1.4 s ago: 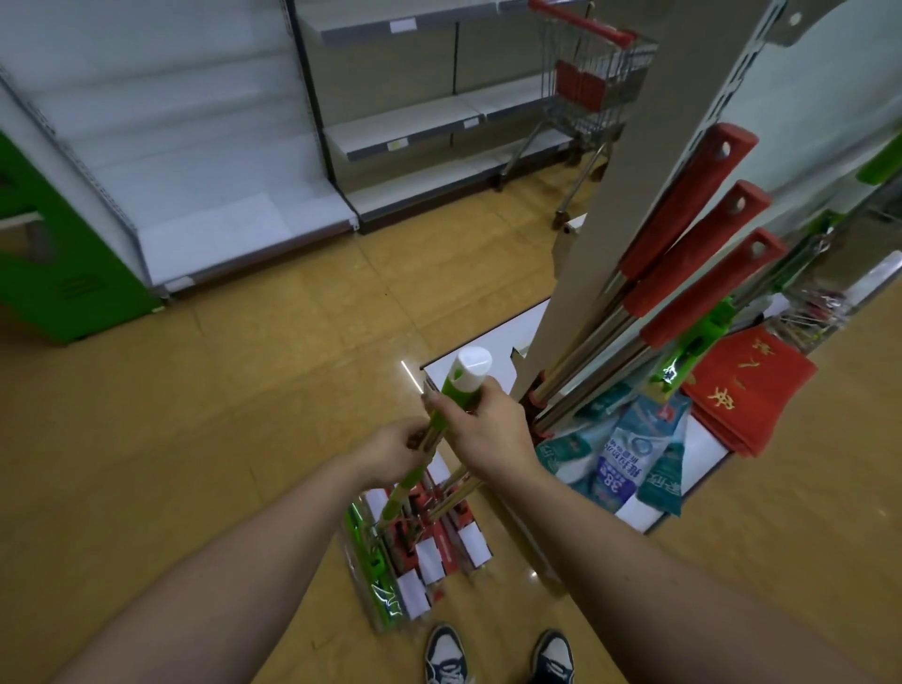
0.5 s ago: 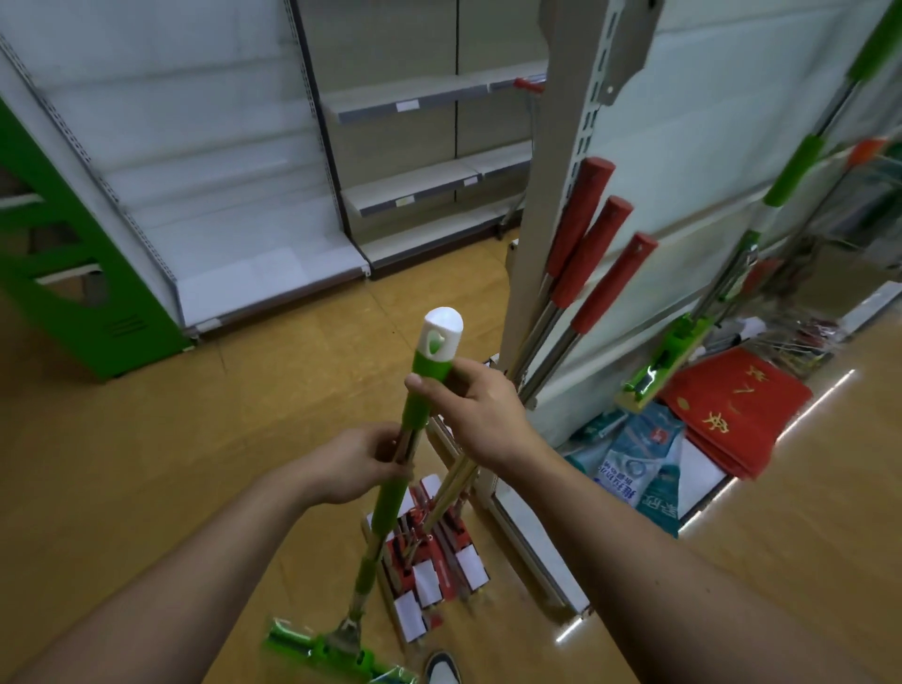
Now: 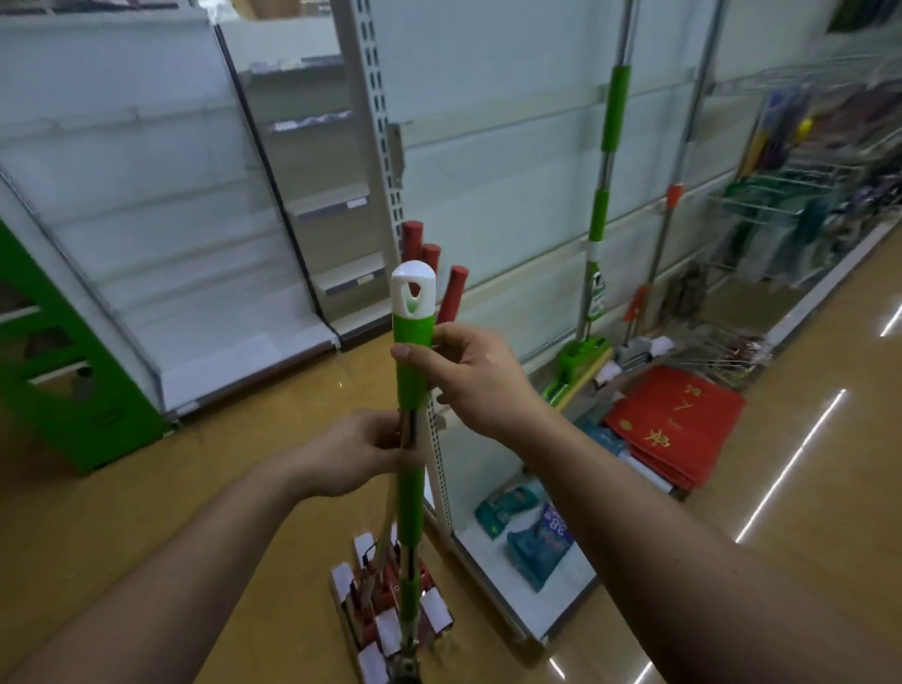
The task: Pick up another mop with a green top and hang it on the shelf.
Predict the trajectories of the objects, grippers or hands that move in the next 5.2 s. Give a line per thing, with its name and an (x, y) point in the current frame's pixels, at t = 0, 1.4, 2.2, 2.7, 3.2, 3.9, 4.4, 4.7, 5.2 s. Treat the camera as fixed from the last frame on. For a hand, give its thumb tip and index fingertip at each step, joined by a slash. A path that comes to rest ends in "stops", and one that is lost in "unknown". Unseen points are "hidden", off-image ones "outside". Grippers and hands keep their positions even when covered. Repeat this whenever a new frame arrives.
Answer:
green mop with white cap: (410, 515) (723, 293) (728, 190) (743, 142) (718, 139) (661, 142) (629, 138) (618, 137) (616, 137)
left hand: (424, 454)/(433, 447) (808, 173)/(799, 189) (846, 31)/(794, 67) outside outside outside/(725, 2) outside/(678, 14) (664, 1)/(659, 9) (666, 2)/(651, 22)
right hand: (396, 342)/(402, 349) (815, 79)/(803, 86) outside outside outside outside outside outside outside

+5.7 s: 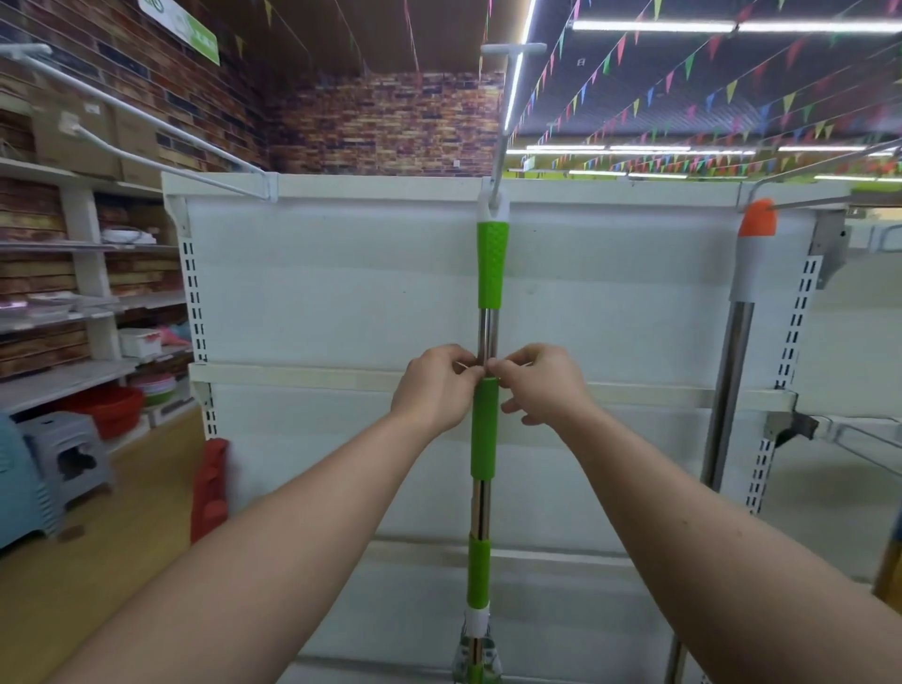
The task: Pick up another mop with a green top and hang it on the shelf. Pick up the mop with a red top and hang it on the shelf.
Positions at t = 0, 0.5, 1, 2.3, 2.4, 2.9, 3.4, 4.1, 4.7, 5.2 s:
green mop with white cap: (483, 444) (486, 445) (129, 484) stops
red mop with red-and-black ribbed grip: (197, 543) (197, 543) (197, 543) (197, 543) (22, 654) (119, 612) (80, 630) (13, 607) outside outside
left hand: (484, 365)/(480, 364) (444, 469)/(441, 468) (211, 651)/(225, 642) (29, 634)/(41, 633) (67, 614)/(77, 613) (168, 573)/(175, 573) (147, 574)/(170, 567) (76, 575)/(91, 577) (43, 566)/(45, 568) (20, 561)/(16, 562)
right hand: (489, 360)/(498, 372) (473, 435)/(475, 446) (267, 612)/(265, 628) (86, 614)/(87, 620) (130, 596)/(135, 600) (179, 561)/(208, 557) (164, 549)/(173, 554) (69, 510)/(90, 514) (33, 501)/(49, 501) (11, 501)/(36, 500)

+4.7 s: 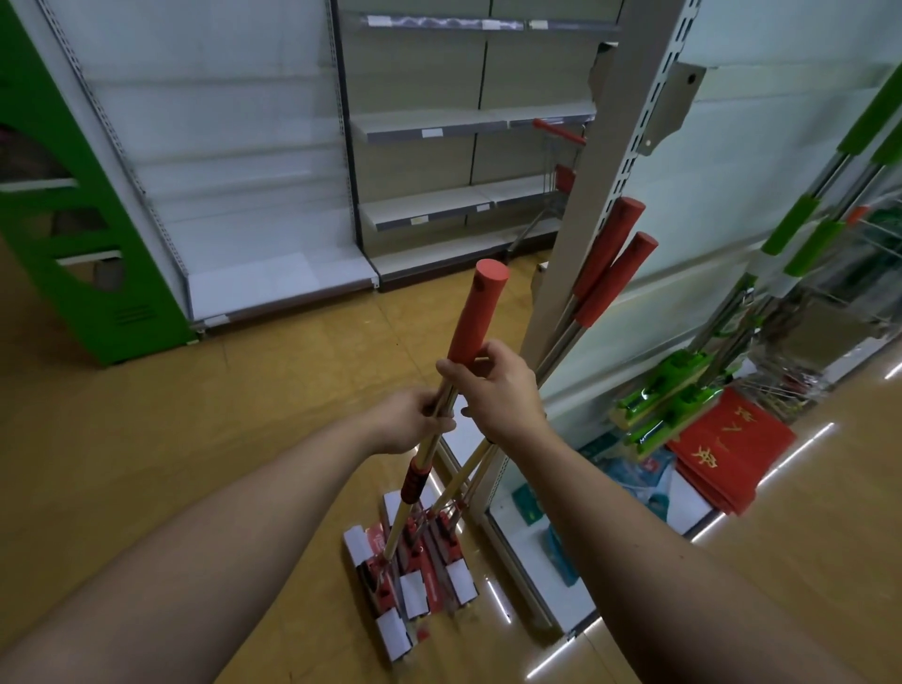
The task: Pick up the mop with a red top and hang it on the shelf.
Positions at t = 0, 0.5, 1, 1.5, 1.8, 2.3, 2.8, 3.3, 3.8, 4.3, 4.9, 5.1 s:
red mop with red-and-black ribbed grip: (414, 482) (399, 494) (390, 509) (396, 524) (401, 535) (415, 568) (444, 609) (490, 654) (537, 637) (629, 626) (758, 599) (782, 573)
left hand: (457, 418)/(457, 419) (438, 427)/(433, 430) (425, 440)/(422, 436) (436, 450)/(425, 454) (450, 462)/(438, 470) (487, 499)/(470, 512) (504, 549)/(481, 563) (559, 629)/(544, 645) (675, 673)/(663, 618) outside outside outside
right hand: (440, 356)/(455, 347) (416, 368)/(425, 357) (402, 382)/(407, 369) (412, 387)/(412, 378) (425, 400)/(426, 401) (469, 445)/(454, 431) (470, 505)/(460, 477) (529, 590)/(525, 564) (730, 623)/(703, 581) outside outside outside

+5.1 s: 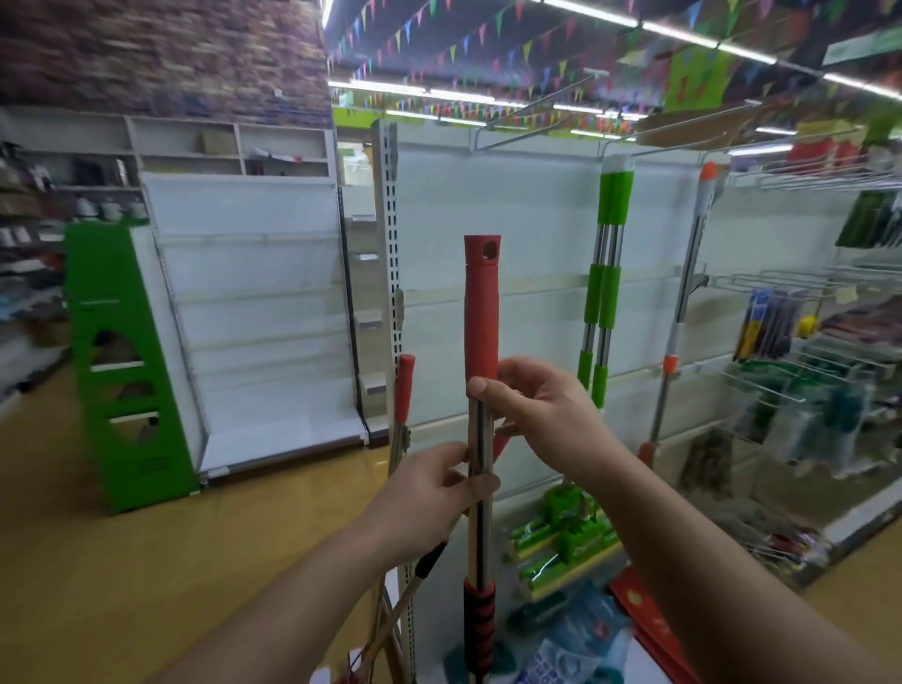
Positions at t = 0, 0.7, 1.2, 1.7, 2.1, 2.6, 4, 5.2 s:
red mop with red-and-black ribbed grip: (479, 626) (523, 481) (575, 411) (589, 398) (577, 388) (540, 388) (494, 374) (486, 380)
red mop with plain black grip: (430, 558) (430, 558) (430, 558) (430, 558) (430, 558) (430, 558) (430, 558) (462, 497)
left hand: (497, 468)/(500, 460) (549, 361)/(532, 389) (590, 299)/(579, 314) (579, 271)/(570, 287) (569, 264)/(561, 279) (533, 266)/(531, 285) (495, 286)/(489, 293) (474, 469)/(473, 460)
right hand: (471, 379)/(470, 381) (531, 298)/(526, 303) (580, 246)/(569, 256) (578, 211)/(568, 228) (569, 205)/(560, 221) (531, 215)/(527, 232) (492, 241)/(489, 249) (485, 411)/(488, 419)

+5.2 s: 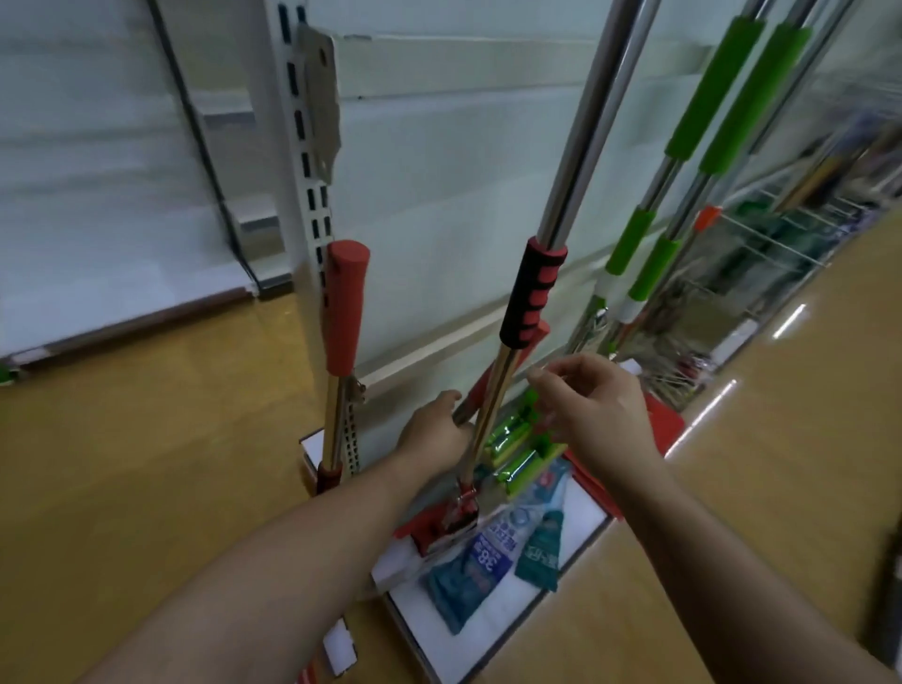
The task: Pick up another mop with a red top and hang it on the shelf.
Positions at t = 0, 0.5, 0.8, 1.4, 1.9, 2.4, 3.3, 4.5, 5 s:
red mop with plain black grip: (440, 437) (411, 445) (387, 461) (252, 585) (100, 658) outside hidden outside outside
left hand: (471, 420)/(462, 396) (445, 421)/(445, 416) (427, 432)/(426, 423) (335, 471)/(342, 448) (183, 508)/(197, 482) (108, 533)/(111, 503) outside outside outside
right hand: (533, 369)/(538, 382) (483, 381)/(479, 390) (458, 387)/(481, 378) (314, 421)/(326, 425) (74, 458)/(116, 439) outside unknown

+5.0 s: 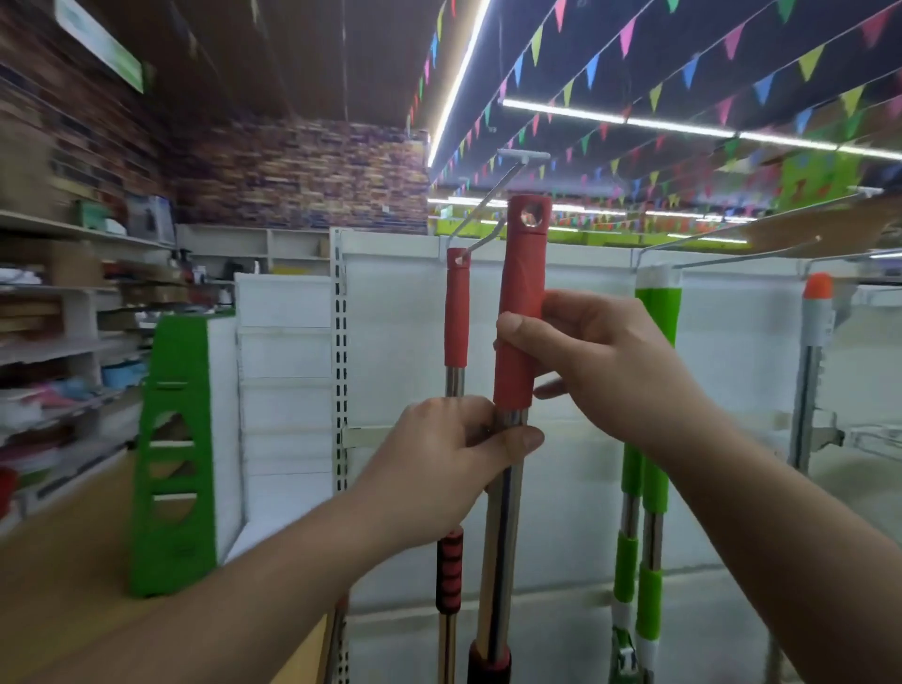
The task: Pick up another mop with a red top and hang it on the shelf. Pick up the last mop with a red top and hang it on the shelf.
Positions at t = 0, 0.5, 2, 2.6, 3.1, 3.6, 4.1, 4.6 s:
red mop with plain black grip: (489, 667) (517, 646) (462, 577) (467, 577) (457, 585) stops
left hand: (539, 426)/(505, 462) (536, 409)/(494, 444) (473, 375)/(446, 412) (472, 424)/(450, 446) (390, 591)/(386, 592) (284, 678)/(281, 676) (236, 681)/(236, 676) (299, 626)/(297, 622)
right hand: (506, 315)/(495, 329) (496, 309)/(490, 331) (453, 317)/(468, 319) (460, 390)/(478, 402) (445, 532)/(448, 540) (354, 615)/(360, 623) (308, 623)/(323, 625) (333, 561)/(365, 555)

